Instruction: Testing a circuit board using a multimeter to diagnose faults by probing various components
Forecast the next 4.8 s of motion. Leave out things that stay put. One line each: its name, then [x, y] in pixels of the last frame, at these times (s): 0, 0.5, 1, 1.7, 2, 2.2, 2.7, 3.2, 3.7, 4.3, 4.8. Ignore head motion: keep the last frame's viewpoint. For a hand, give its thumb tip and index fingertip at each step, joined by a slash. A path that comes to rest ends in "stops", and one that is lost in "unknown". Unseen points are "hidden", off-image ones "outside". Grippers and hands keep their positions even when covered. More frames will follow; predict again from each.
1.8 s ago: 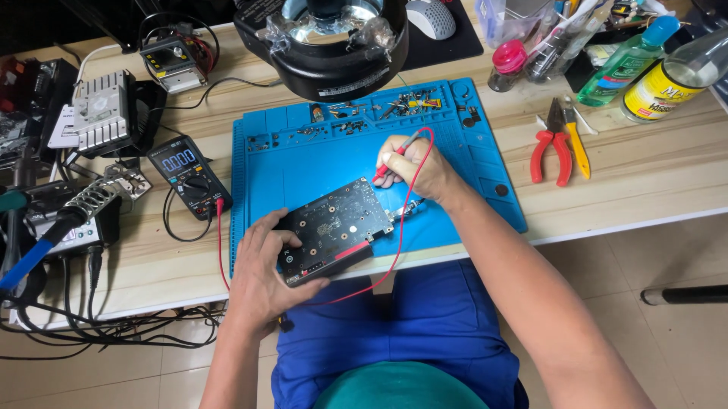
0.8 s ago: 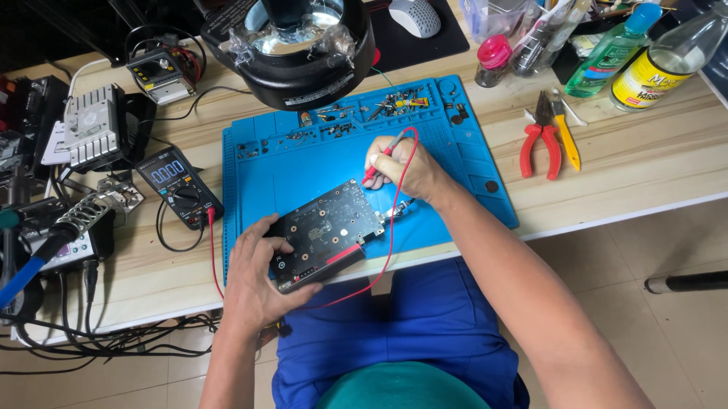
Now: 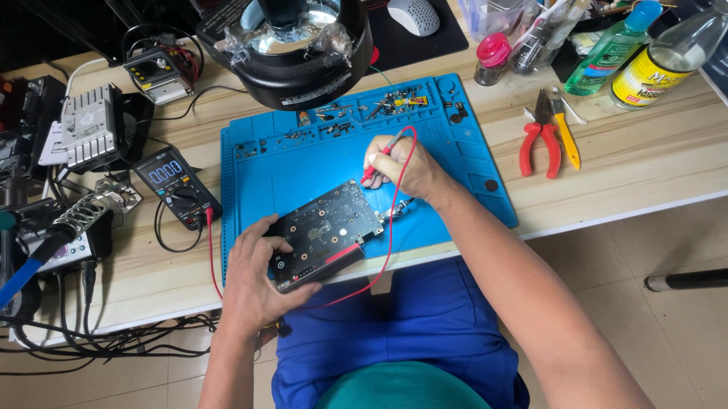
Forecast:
red multimeter probe: [383, 155] [383, 155] [384, 154] [384, 155] [384, 156] [384, 156] [384, 154] [387, 154] [391, 143] [406, 150] [401, 154]
left hand: [321, 286]/[287, 251] [321, 285]/[288, 251] [319, 281]/[287, 248] [316, 280]/[286, 246] [317, 281]/[287, 246] [318, 282]/[288, 247] [318, 282]/[288, 246] [230, 304]/[220, 284] outside outside outside
right hand: [367, 157]/[363, 171] [367, 158]/[363, 170] [366, 161]/[365, 168] [366, 162]/[365, 169] [366, 162]/[366, 169] [365, 162]/[365, 169] [365, 162]/[365, 169] [370, 159]/[371, 166] [370, 148]/[374, 157] [386, 156]/[390, 164] [382, 161]/[384, 170]

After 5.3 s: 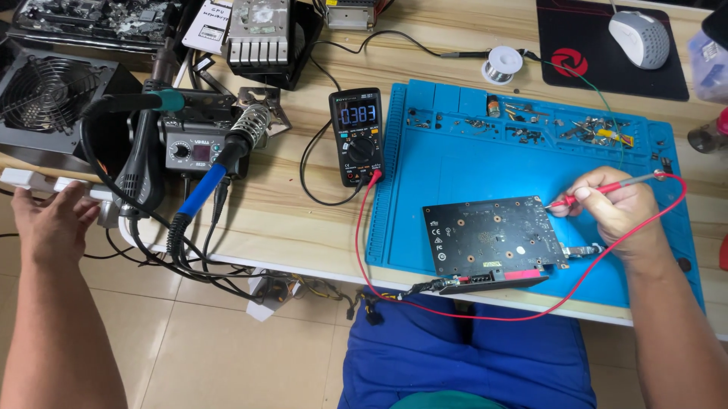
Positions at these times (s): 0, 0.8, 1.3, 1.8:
left hand: [77, 177]/[45, 182] [85, 179]/[81, 185] [87, 178]/[85, 180] [85, 177]/[83, 178]

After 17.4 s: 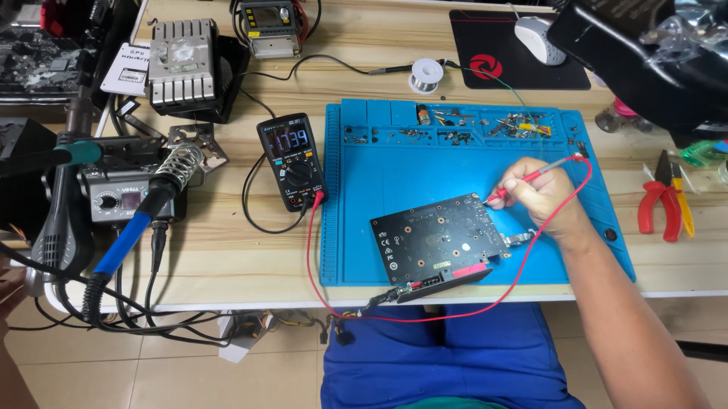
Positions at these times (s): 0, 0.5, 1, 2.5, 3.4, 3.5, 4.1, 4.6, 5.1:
right hand: [499, 181]/[498, 187] [506, 180]/[504, 188] [503, 175]/[503, 187] [512, 167]/[510, 174] [511, 174]/[506, 180] [506, 177]/[503, 184] [499, 183]/[499, 192] stops

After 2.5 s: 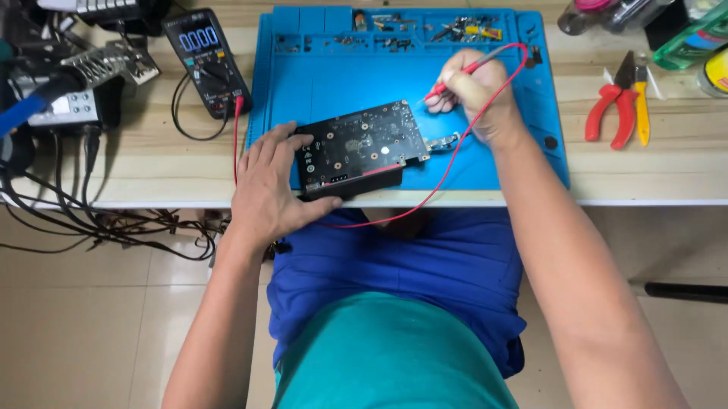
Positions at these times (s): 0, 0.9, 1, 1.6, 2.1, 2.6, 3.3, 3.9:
red multimeter probe: [464, 73] [458, 79] [456, 81] [450, 86] stops
left hand: [336, 202]/[308, 136] [338, 210]/[309, 127] [340, 210]/[309, 124] [334, 215]/[308, 131] [333, 219]/[311, 136] [329, 223]/[311, 132] [327, 218]/[312, 145] [327, 215]/[313, 151]
right hand: [443, 72]/[440, 80] [436, 78]/[434, 86] [431, 82]/[431, 90] [424, 88]/[424, 98] [422, 86]/[422, 95] [425, 86]/[425, 94] stops

